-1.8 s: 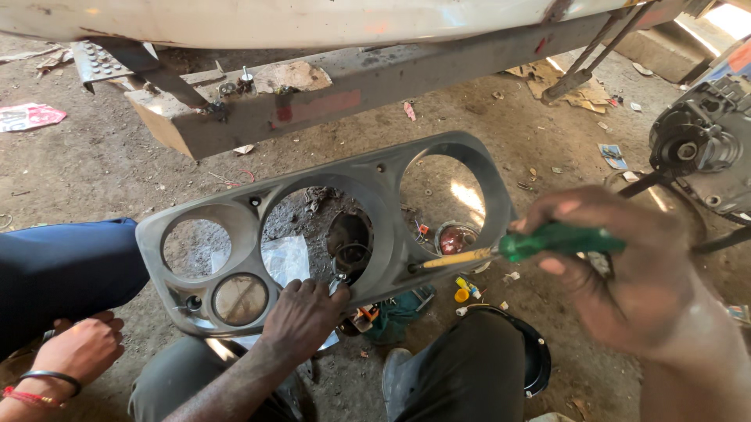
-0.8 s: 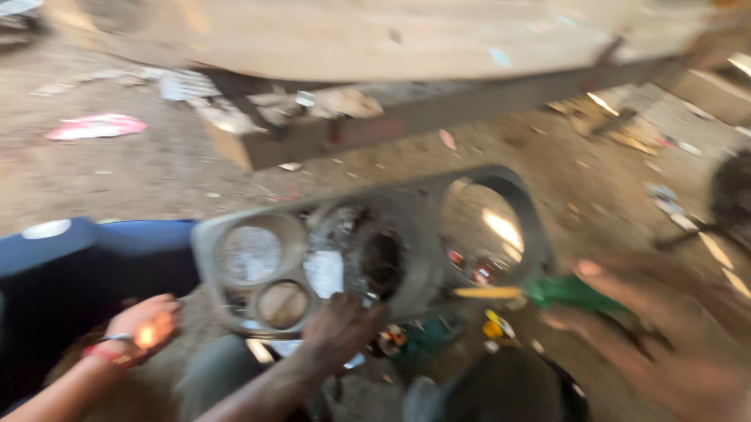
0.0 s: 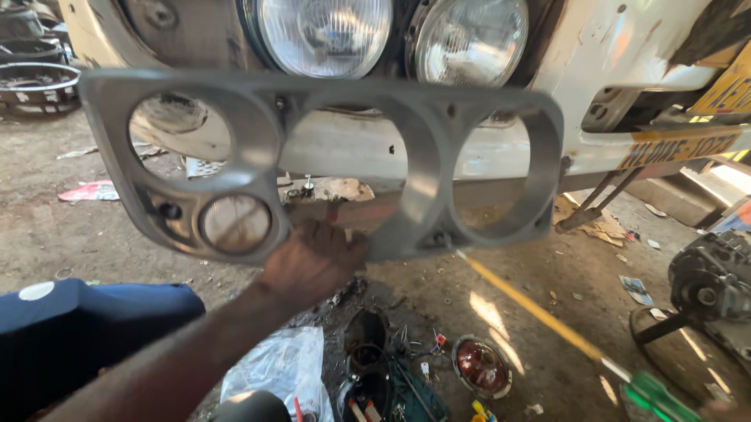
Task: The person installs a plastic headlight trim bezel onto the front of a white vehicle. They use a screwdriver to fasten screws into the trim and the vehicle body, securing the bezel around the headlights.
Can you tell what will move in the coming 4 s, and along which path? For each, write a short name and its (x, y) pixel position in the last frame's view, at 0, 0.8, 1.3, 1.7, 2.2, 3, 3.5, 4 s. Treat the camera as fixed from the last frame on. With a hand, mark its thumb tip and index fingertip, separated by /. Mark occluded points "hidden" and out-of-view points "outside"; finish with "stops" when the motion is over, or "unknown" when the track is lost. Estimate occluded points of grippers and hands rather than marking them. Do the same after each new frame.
grey plastic headlight bezel: (329, 166) (330, 27) (330, 35) (329, 40) (331, 48) (329, 80) stops
green and yellow screwdriver: (593, 354) (491, 226) (496, 219) (502, 216) (495, 219) (502, 210) (493, 216) (495, 207)
small dark screw: (442, 239) (413, 122) (419, 117) (418, 113) stops
left hand: (354, 265)/(349, 241) (333, 147)/(330, 107) (349, 140)/(335, 105) (348, 135)/(330, 105) (348, 130)/(328, 104) unknown
right hand: (628, 394)/(630, 359) (520, 301)/(527, 269) (527, 286)/(536, 258) (529, 283)/(541, 256) (529, 275)/(537, 253) (528, 261)/(551, 245) (533, 275)/(530, 248) (537, 264)/(530, 232)

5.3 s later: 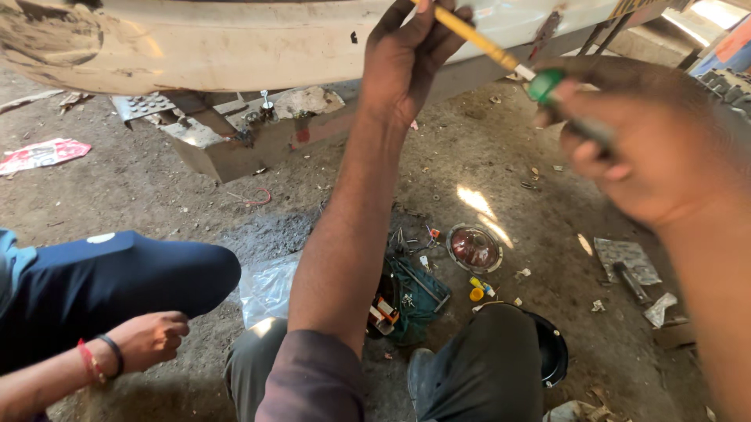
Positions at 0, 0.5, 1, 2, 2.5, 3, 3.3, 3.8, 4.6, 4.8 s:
green and yellow screwdriver: (514, 64) (502, 72) (505, 126) (432, 259) (434, 273) (431, 271) (429, 271) (415, 252) (365, 147) (356, 142)
torn cardboard scrap: (309, 102) (309, 102) (309, 102) (309, 102) (309, 102) (316, 112) (320, 118) (326, 126) (326, 127) hidden
left hand: (424, 6)/outside (423, 13)/outside (357, 162)/(355, 154) (256, 108)/(251, 104) (257, 102)/(253, 100) (292, 121)/(287, 115) (302, 137)/(289, 122) (301, 138)/(281, 121) (285, 115)/(298, 125) (294, 111)/(304, 124)
right hand: (554, 117)/(546, 90) (543, 108)/(534, 78) (559, 180)/(546, 158) (452, 288)/(452, 273) (452, 301)/(453, 286) (446, 295)/(448, 280) (447, 294)/(450, 281) (429, 279)/(432, 264) (330, 159)/(343, 154) (334, 144)/(347, 135)

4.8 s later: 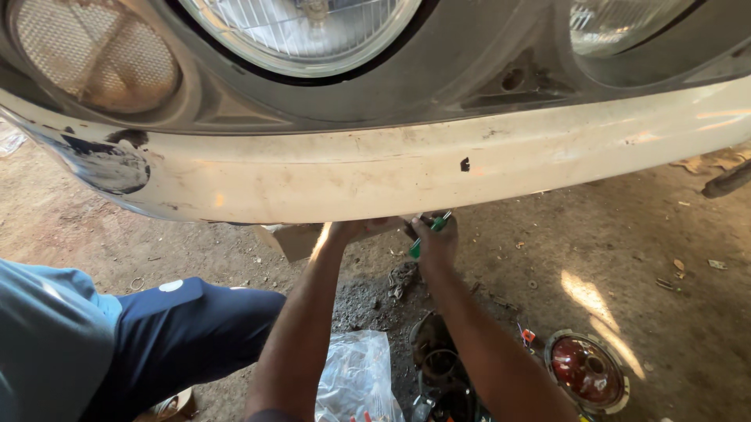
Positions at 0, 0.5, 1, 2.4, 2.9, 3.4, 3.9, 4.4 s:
grey plastic headlight bezel: (346, 61) (346, 61) (346, 61) outside outside outside outside outside
green and yellow screwdriver: (441, 220) (421, 226) (488, 257) (667, 38) (671, 48) outside outside outside
metal screw with washer: hidden hidden (380, 227) (449, 83) (370, 34) (435, 27) (469, 32) outside
left hand: (376, 183)/(385, 194) (357, 192)/(364, 192) (379, 228)/(381, 224) (425, 104)/(425, 85) (367, 48)/(359, 40) (419, 48)/(414, 35) (451, 50)/(448, 43) outside
right hand: (416, 221)/(431, 210) (430, 191)/(436, 187) (472, 288)/(475, 284) (602, 73)/(609, 54) (598, 66)/(615, 59) (664, 46)/(695, 27) outside outside

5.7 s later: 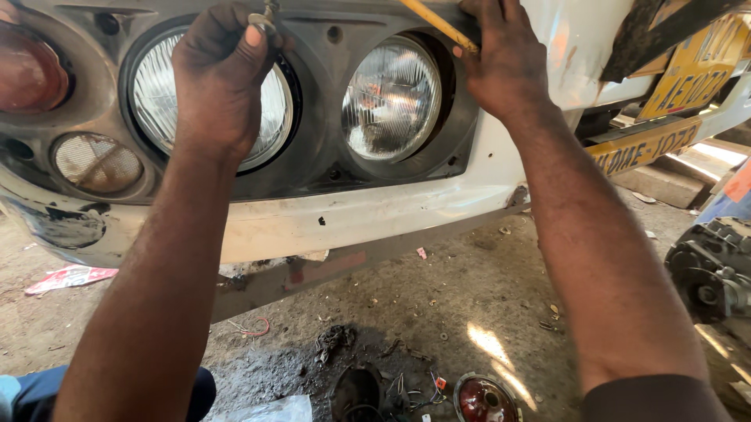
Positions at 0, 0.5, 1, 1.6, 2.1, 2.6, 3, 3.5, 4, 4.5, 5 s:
green and yellow screwdriver: (452, 33) (461, 39) (472, 24) (498, 7) (511, 18) (506, 20) (500, 23) (478, 15) (472, 22) (456, 30) (456, 35)
metal screw with washer: (265, 20) (276, 38) (235, 8) (291, 36) (316, 43) (329, 43) (332, 42) (340, 41) (342, 42) (347, 38) (347, 38)
left hand: (259, 33)/(258, 28) (273, 52)/(267, 58) (233, 29)/(216, 20) (285, 45)/(275, 32) (317, 45)/(301, 35) (330, 37)/(321, 32) (331, 39)/(316, 34) (333, 52)/(324, 42) (326, 53)/(327, 44) (335, 53)/(334, 39) (336, 52)/(331, 43)
right hand: (458, 51)/(471, 4) (477, 60)/(496, 9) (458, 58)/(476, 11) (437, 50)/(460, 13) (440, 54)/(464, 14) (445, 52)/(468, 13) (450, 50)/(473, 11) (452, 45)/(473, 13) (453, 42)/(474, 14) (464, 50)/(476, 15) (467, 53)/(477, 23)

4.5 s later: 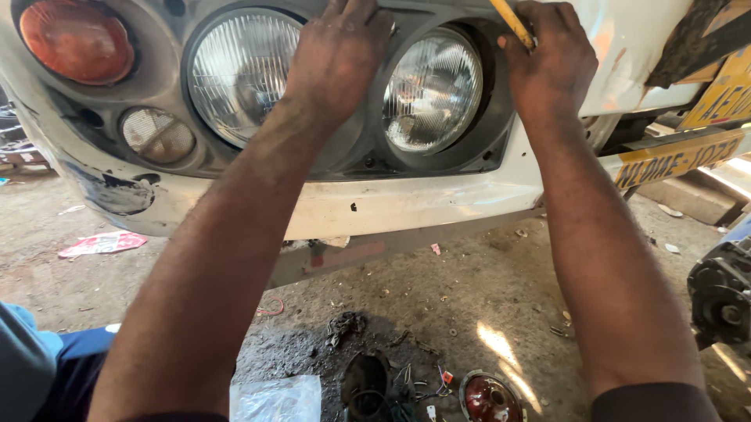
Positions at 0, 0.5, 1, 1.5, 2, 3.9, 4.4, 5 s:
green and yellow screwdriver: (516, 26) (515, 31) (517, 32) (463, 48) (473, 38) outside outside hidden
right hand: (506, 46)/(522, 11) (509, 49)/(523, 19) (512, 51)/(528, 21) (440, 30)/(432, 38) (445, 6)/(427, 19) outside (439, 205)/(434, 205) (421, 31)/(417, 21)

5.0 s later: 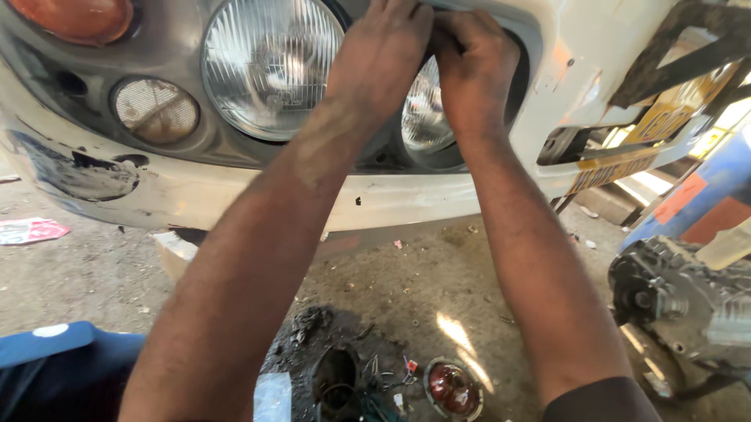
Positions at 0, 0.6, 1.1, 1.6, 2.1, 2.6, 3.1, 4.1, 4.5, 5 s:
grey plastic headlight bezel: (282, 73) (293, 69) (292, 69) (297, 70) (291, 70) (297, 74) (299, 75) (286, 68) stops
left hand: (421, 38)/(423, 18) (413, 50)/(355, 2) (419, 46)/outside (422, 51)/(377, 14) (398, 17)/outside outside outside outside outside outside

